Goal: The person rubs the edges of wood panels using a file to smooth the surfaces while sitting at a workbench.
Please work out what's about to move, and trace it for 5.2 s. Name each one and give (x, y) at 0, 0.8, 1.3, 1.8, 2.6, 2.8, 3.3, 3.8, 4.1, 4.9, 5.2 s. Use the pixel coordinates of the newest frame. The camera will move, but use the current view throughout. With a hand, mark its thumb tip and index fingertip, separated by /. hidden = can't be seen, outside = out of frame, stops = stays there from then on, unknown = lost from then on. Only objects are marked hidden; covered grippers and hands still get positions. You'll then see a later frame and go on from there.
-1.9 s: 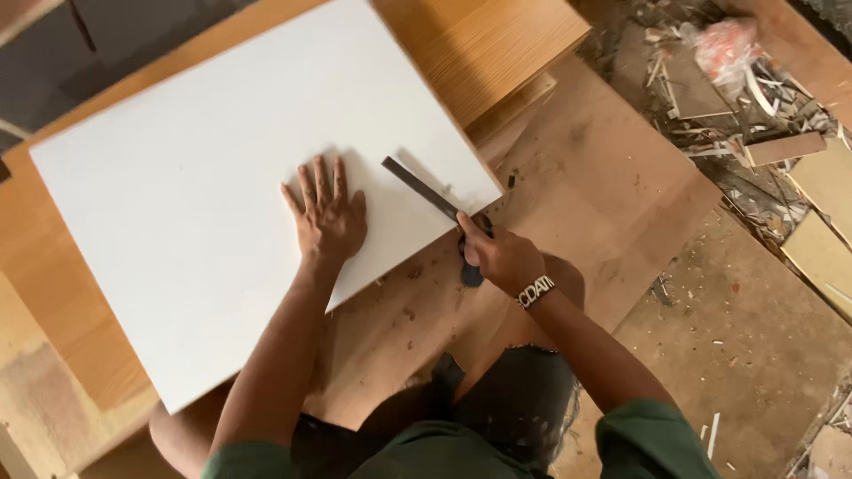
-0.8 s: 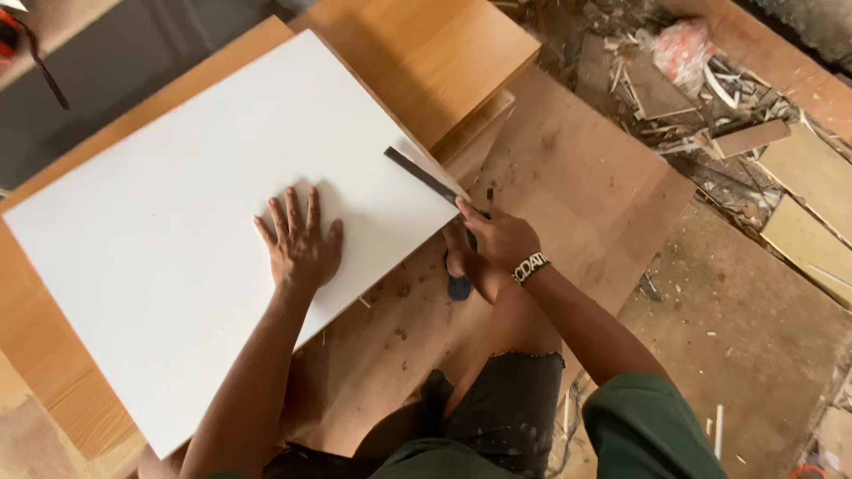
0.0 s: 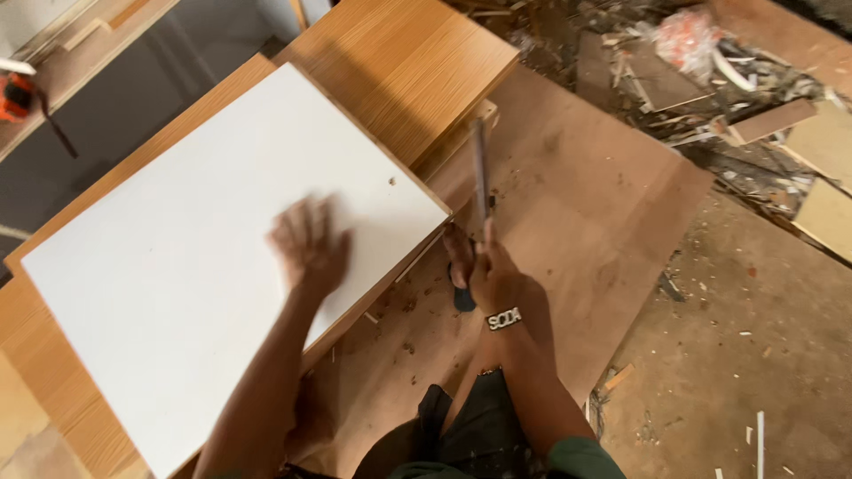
metal file with black and yellow handle: (483, 193) (462, 192) (343, 283) (343, 309) (432, 211) (443, 217) (516, 237) (499, 233) (488, 247) (456, 236) (452, 231)
white and woodgrain laminated panel: (233, 253) (248, 250) (226, 246) (224, 268) (229, 259) (228, 255) (231, 255) (232, 241) (234, 237) (240, 211) (240, 217)
left hand: (350, 233)/(326, 201) (414, 305)/(391, 264) (234, 433)/(170, 448) (226, 383)/(171, 380) (224, 375)/(170, 376) (282, 351)/(232, 334) (439, 215)/(441, 191) (448, 218)/(441, 216) (433, 178)/(427, 180) (424, 185)/(410, 179) (421, 190)/(409, 183)
right hand: (481, 246)/(485, 219) (472, 244)/(472, 220) (380, 324)/(370, 317) (380, 353)/(367, 333) (459, 255)/(447, 227) (466, 272)/(461, 243) (530, 282)/(526, 256) (519, 274)/(511, 255) (506, 276)/(495, 258) (487, 268)/(477, 249) (481, 259)/(469, 238)

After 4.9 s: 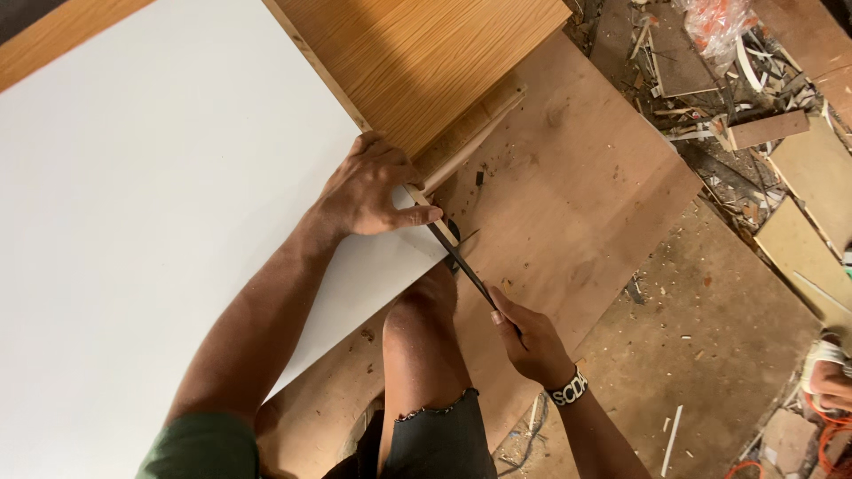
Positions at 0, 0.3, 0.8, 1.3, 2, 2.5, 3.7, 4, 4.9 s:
metal file with black and yellow handle: (465, 267) (462, 264) (459, 254) (453, 242) (451, 227) (537, 267) (453, 245) (449, 242) (447, 233)
white and woodgrain laminated panel: (160, 233) (160, 235) (173, 226) (168, 222) (149, 220) (148, 254) (136, 239) (142, 244) (144, 242)
left hand: (443, 217)/(419, 193) (436, 218)/(417, 197) (432, 215)/(417, 195) (433, 205)/(423, 161) (427, 202)/(409, 124) (456, 263)/(458, 250) (420, 198)/(404, 180) (422, 197)/(400, 167) (423, 182)/(391, 114)
right hand: (499, 317)/(488, 289) (494, 307)/(484, 279) (492, 292)/(478, 265) (485, 287)/(473, 263) (486, 279)/(473, 245) (547, 313)/(545, 281) (487, 288)/(475, 257) (485, 295)/(472, 260) (474, 287)/(465, 250)

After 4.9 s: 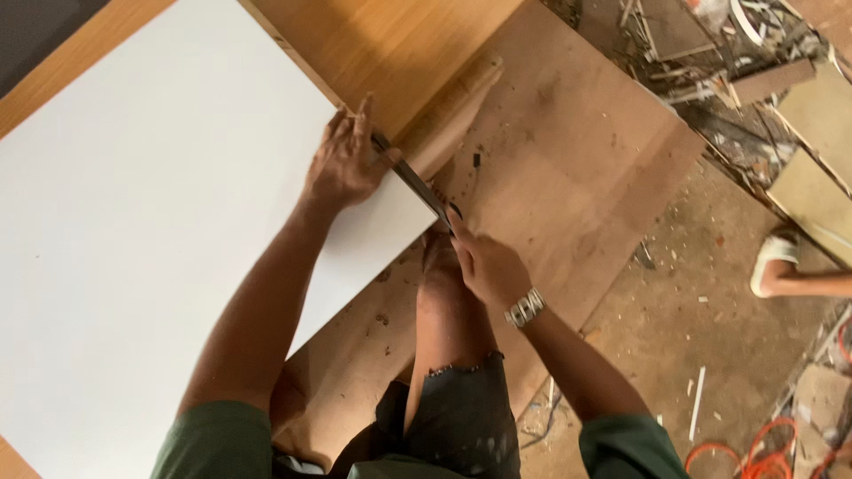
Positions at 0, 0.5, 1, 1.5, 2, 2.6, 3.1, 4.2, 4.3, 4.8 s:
metal file with black and yellow handle: (429, 198) (519, 219) (510, 271) (486, 255) (486, 262) (590, 287) (562, 393) outside outside outside
white and woodgrain laminated panel: (160, 224) (169, 237) (162, 243) (155, 249) (156, 257) (153, 254) (147, 260) (153, 271) (152, 267) (156, 278)
left hand: (400, 152)/(363, 92) (430, 228)/(442, 212) (368, 174)/(334, 138) (368, 172)/(332, 134) (386, 182)/(349, 137) (432, 222)/(433, 209) (360, 196)/(322, 153) (290, 366)/(235, 323) (263, 372)/(213, 330) (275, 362)/(220, 326)
right hand: (459, 245)/(448, 212) (508, 250)/(506, 222) (484, 271)/(473, 240) (464, 248)/(451, 211) (461, 235)/(447, 199) (525, 253)/(531, 221) (489, 294)/(481, 262) (397, 380)/(378, 353) (377, 394)/(351, 366) (428, 317)/(410, 272)

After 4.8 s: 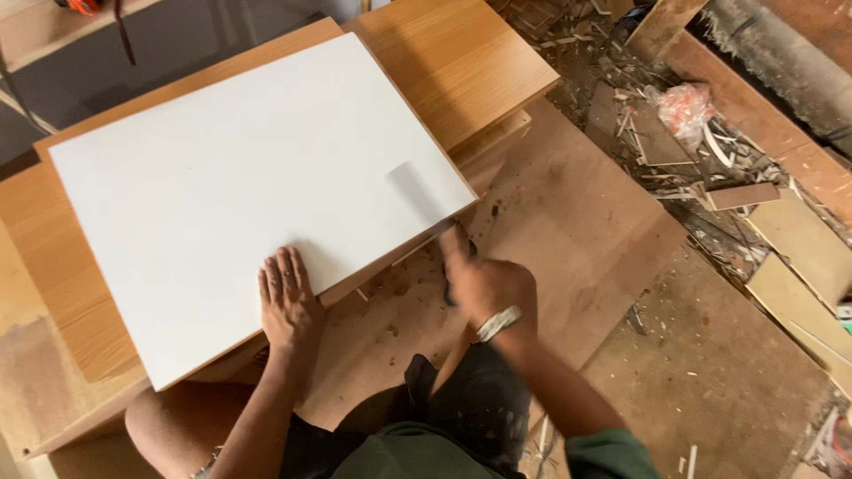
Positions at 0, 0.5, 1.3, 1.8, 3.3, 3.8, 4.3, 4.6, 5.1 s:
metal file with black and yellow handle: (433, 217) (537, 172) (476, 87) (435, 86) (333, 249) stops
white and woodgrain laminated panel: (261, 200) (266, 191) (279, 167) (277, 173) outside (265, 215) (328, 52) (428, 46) (407, 58)
left hand: (320, 297)/(293, 249) (361, 278)/(354, 225) (347, 264)/(328, 227) (182, 347)/(147, 359) unknown
right hand: (463, 255)/(455, 220) (542, 217)/(541, 195) (488, 123)/(495, 118) (463, 139)/(475, 120) (317, 310)/(329, 293) (225, 198)/(250, 78) outside (560, 13)/(624, 22) (560, 90)/(575, 84)

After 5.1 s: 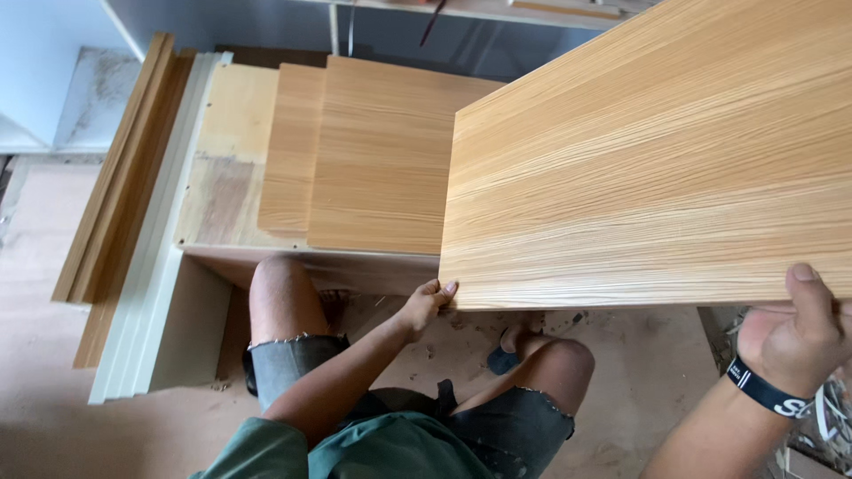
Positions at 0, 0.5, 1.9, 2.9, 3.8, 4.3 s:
metal file with black and yellow handle: (772, 270) (772, 270) (772, 270) (749, 163) (442, 302) (427, 296)
white and woodgrain laminated panel: (666, 173) (564, 163) (483, 188) (510, 184) (504, 189) (500, 189)
left hand: (455, 284)/(448, 295) (374, 281)/(382, 282) (351, 257)/(338, 260) (400, 276)/(391, 290) (440, 265)/(454, 254) (447, 268)/(450, 252)
right hand: (795, 270)/(814, 274) (668, 257)/(735, 220) (634, 291)/(648, 307) (664, 237)/(661, 241) (437, 349)/(451, 317) (421, 341)/(440, 312)

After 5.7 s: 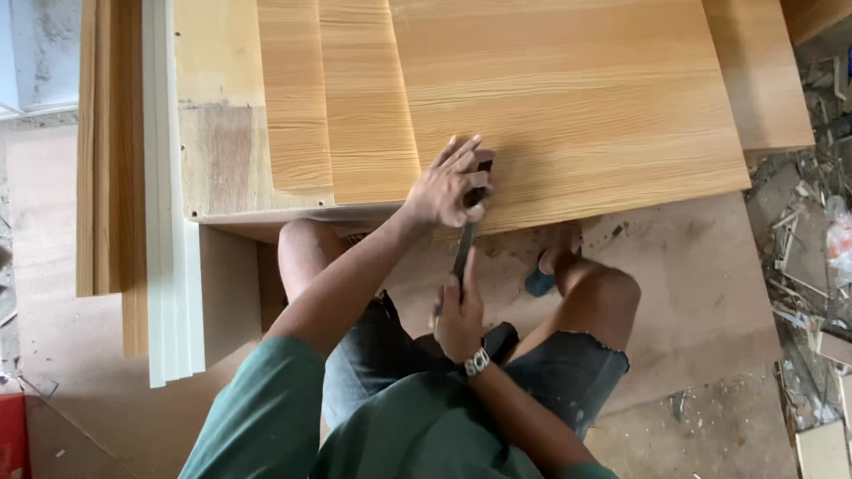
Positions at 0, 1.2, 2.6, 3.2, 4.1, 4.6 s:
metal file with black and yellow handle: (465, 246) (524, 250) (539, 297) (484, 288) (501, 272) (520, 273)
white and woodgrain laminated panel: (566, 93) (564, 95) (600, 116) (589, 100) (571, 105) (569, 114)
left hand: (482, 208)/(485, 189) (476, 226)/(479, 206) (460, 238)/(455, 257) (453, 129)/(424, 135) (446, 94)/(422, 61) (448, 94)/(428, 59)
right hand: (446, 282)/(468, 252) (503, 290)/(527, 261) (540, 348)/(541, 315) (513, 331)/(507, 306) (529, 310)/(524, 282) (554, 306)/(545, 278)

